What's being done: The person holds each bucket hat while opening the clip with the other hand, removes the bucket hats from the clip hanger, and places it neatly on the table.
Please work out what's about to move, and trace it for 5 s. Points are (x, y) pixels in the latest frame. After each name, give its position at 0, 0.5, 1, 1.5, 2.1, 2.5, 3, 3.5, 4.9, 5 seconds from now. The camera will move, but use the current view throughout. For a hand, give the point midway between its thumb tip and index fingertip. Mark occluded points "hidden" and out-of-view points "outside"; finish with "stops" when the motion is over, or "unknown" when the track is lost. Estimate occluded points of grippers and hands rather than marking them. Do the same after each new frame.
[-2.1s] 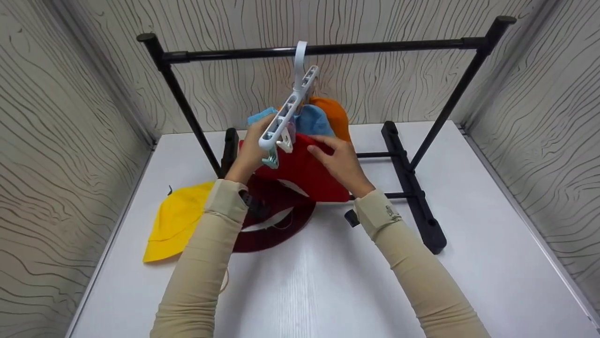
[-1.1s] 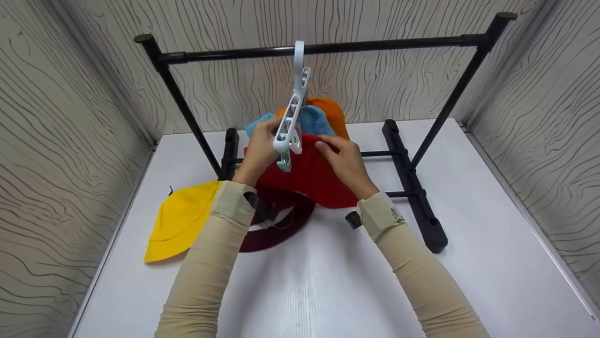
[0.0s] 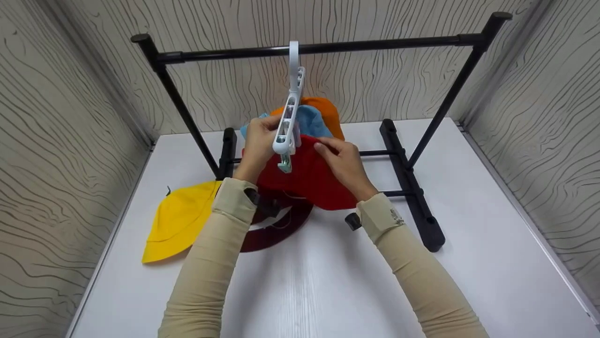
red bucket hat: (310, 172) (311, 174) (311, 177) (313, 178) (321, 181) (325, 182) (333, 186) (340, 193) (342, 202) (342, 202)
left hand: (301, 128) (301, 128) (303, 131) (301, 132) (299, 134) (293, 141) (284, 150) (278, 155) unknown
right hand: (322, 151) (323, 153) (326, 157) (330, 158) (341, 161) (345, 163) (355, 166) (359, 172) (357, 183) (357, 182)

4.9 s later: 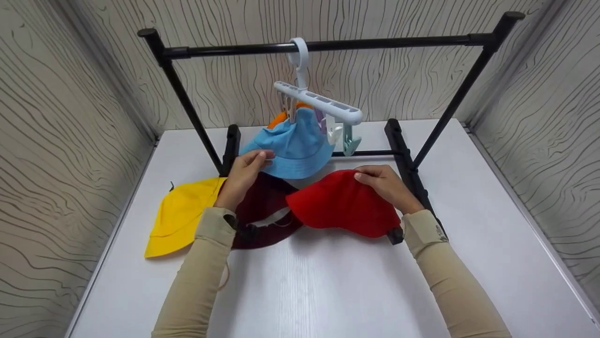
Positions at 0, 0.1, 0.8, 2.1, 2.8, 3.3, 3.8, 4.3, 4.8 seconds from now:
red bucket hat: (345, 202) (345, 201) (342, 199) (340, 196) (333, 208) stops
right hand: (361, 182) (360, 182) (359, 175) (362, 174) (363, 181) (363, 177) (354, 168) (346, 154) (338, 141)

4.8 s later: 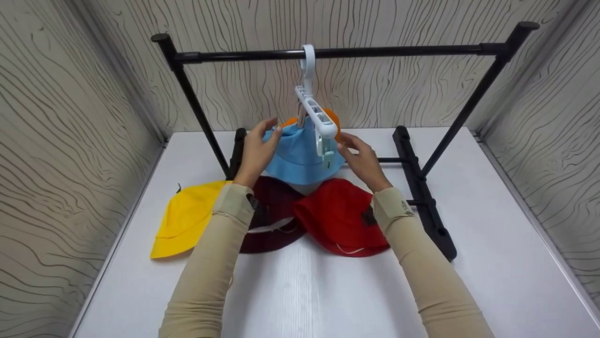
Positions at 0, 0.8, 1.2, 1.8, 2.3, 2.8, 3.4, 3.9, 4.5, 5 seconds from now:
left hand: (286, 132) (297, 121) (299, 119) (304, 116) (309, 118) (311, 118) (306, 121) stops
right hand: (346, 147) (339, 132) (333, 129) (330, 131) (325, 138) (333, 146) (325, 140) (327, 140) (330, 143) (331, 147)

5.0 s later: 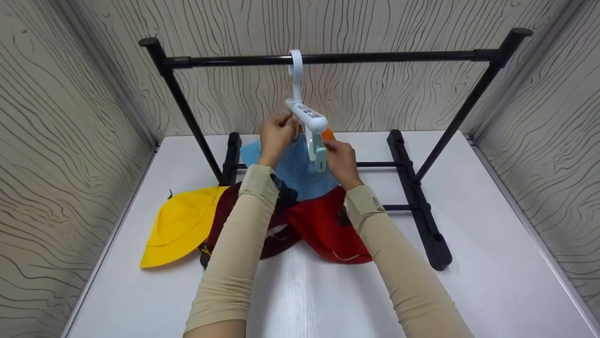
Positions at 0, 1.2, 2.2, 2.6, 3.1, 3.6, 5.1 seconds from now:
light blue bucket hat: (296, 169) (300, 171) (307, 169) (316, 172) (333, 175) (357, 180) (413, 205)
left hand: (301, 125) (301, 123) (292, 127) (286, 134) (281, 139) (281, 147) (285, 162)
right hand: (326, 152) (329, 162) (345, 149) (353, 147) (368, 149) (390, 155) (445, 181)

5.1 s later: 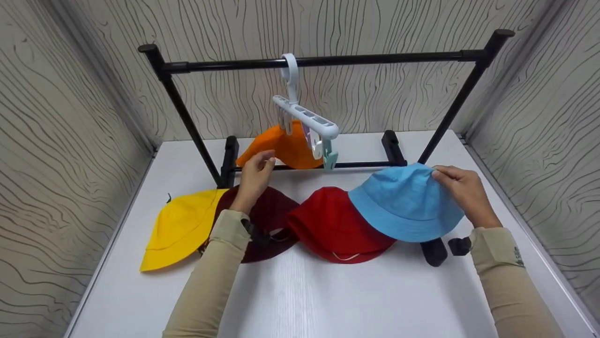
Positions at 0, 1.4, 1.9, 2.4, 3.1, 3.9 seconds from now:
light blue bucket hat: (409, 202) (427, 223) (427, 230) stops
left hand: (282, 163) (283, 174) (281, 176) (282, 177) (279, 176) (279, 160)
right hand: (439, 178) (466, 203) (466, 210) (465, 213) (453, 209) (396, 171)

